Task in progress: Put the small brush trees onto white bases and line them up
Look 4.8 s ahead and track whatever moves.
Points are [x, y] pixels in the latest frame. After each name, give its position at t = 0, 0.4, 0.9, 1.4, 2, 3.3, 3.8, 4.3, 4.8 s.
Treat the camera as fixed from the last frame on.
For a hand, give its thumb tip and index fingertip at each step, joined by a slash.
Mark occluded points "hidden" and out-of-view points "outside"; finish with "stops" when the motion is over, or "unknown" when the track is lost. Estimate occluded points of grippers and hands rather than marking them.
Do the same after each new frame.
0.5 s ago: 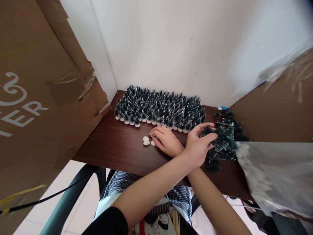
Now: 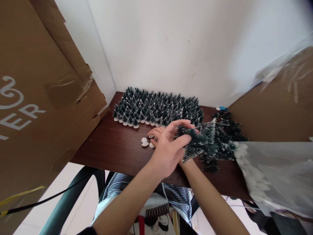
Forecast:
bunch of small green brush trees: [195, 140] [116, 137] [96, 135] [100, 133] [98, 130] [99, 136] stops
left hand: [192, 136]/[191, 127] [119, 133]/[119, 126] [103, 132]/[101, 123] [108, 129]/[107, 121] [102, 130]/[105, 120] [140, 133]/[138, 125] [141, 135]/[138, 127] [140, 135]/[139, 128] [145, 137]/[143, 130]
right hand: [156, 136]/[147, 131] [152, 140]/[147, 138] [151, 140]/[148, 139] [152, 141]/[147, 138] [151, 141]/[148, 138] [153, 139]/[149, 135] [153, 139]/[150, 134] [153, 138]/[151, 134] [152, 134]/[152, 129]

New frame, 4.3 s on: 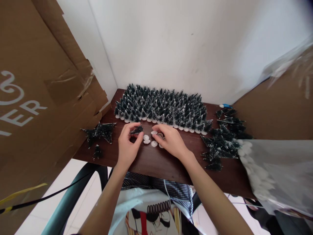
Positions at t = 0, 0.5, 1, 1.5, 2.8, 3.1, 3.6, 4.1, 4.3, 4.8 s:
small green brush tree: [137, 131] [143, 131] [144, 131] [144, 132] [144, 131] [144, 131] [143, 131] [143, 133] [143, 133] [138, 130]
round white base: [154, 133] [154, 128] [153, 128] [152, 129] [152, 131] [152, 132] [151, 134] [150, 135] [150, 135] [141, 130]
left hand: [142, 132]/[140, 125] [146, 135]/[145, 127] [147, 135]/[147, 130] [147, 135]/[147, 130] [148, 137]/[144, 122] [148, 138]/[146, 122] [150, 139]/[145, 122] [149, 139]/[145, 123] [149, 139]/[145, 124] [140, 133]/[145, 120]
right hand: [154, 135]/[152, 131] [153, 131]/[153, 126] [152, 132]/[155, 125] [152, 132]/[154, 125] [151, 135]/[152, 127] [150, 135]/[152, 127] [149, 137]/[151, 129] [149, 137]/[155, 134] [149, 137]/[155, 134] [151, 134]/[153, 128]

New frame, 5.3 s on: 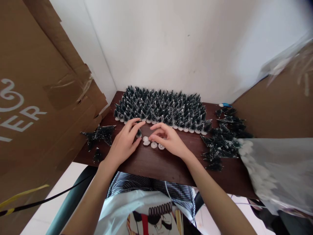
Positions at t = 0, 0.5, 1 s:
small green brush tree: [138, 133] [138, 131] [142, 125]
left hand: [139, 136]/[146, 123] [140, 136]/[138, 132] [140, 130]/[139, 127]

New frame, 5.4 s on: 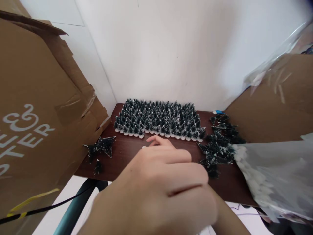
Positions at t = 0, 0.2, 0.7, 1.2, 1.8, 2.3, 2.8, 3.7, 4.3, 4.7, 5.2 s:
small green brush tree: hidden hidden hidden hidden hidden [104, 146] [107, 146] [144, 144] [145, 144] [142, 145] [145, 143]
round white base: hidden hidden [157, 144] [157, 142] [156, 142] [154, 142] [152, 141] [151, 144] [151, 144] [153, 141] [153, 141]
right hand: [149, 149]/[147, 143] [151, 145]/[148, 140] [154, 148]/[151, 143] [157, 145]/[152, 142] [156, 144]/[152, 140] [154, 144]/[151, 140] [151, 142]/[151, 137] [150, 144]/[151, 140] [150, 144]/[151, 140] [152, 142]/[152, 137] [152, 141]/[152, 137]

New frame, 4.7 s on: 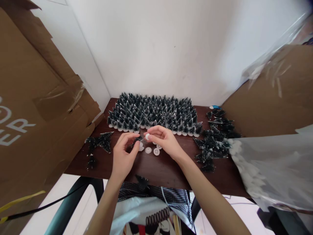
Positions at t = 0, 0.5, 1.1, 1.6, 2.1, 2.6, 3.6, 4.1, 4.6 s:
small green brush tree: [136, 140] [139, 139] [139, 138] [139, 138] [139, 138] [141, 136] hidden hidden [146, 135]
left hand: [139, 141]/[140, 137] [137, 141]/[140, 137] [136, 140]/[141, 138] [137, 140]/[143, 138] [138, 140]/[140, 130] [146, 142]/[145, 127] [143, 138]/[151, 128] [145, 136]/[154, 131] [144, 136]/[152, 128]
right hand: [146, 137]/[147, 133] [146, 137]/[147, 133] [145, 138]/[146, 133] [145, 139]/[146, 134] [146, 138]/[147, 134] [146, 139]/[147, 130] [155, 129]/[157, 122] [158, 126]/[160, 121] [157, 126]/[159, 123]

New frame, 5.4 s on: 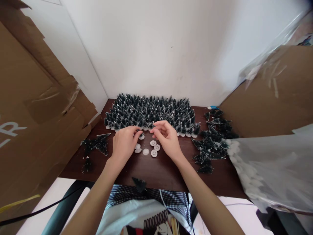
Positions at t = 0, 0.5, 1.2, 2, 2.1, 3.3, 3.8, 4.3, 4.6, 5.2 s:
small green brush tree: [139, 183] [139, 183] [139, 183] [139, 183] [139, 183] [141, 180] [137, 167] [133, 146] [135, 144] [135, 142]
round white base: [138, 150] [138, 150] [138, 150] [138, 150] [138, 150] [138, 150] [138, 150] [143, 137] stops
left hand: [140, 131]/[141, 130] [137, 131]/[138, 131] [135, 132]/[136, 127] [133, 141]/[140, 140] [133, 141]/[140, 140] [137, 182]/[141, 179] [137, 168]/[138, 167] [132, 152]/[130, 148] [132, 149]/[132, 144] [132, 147]/[131, 144]
right hand: [153, 129]/[154, 126] [151, 131]/[151, 128] [150, 134]/[147, 132] [141, 147]/[139, 143] [142, 147]/[139, 143] [141, 151]/[136, 149] [141, 151]/[140, 152] [142, 139]/[146, 140] [142, 142]/[144, 134] [144, 140]/[145, 132]

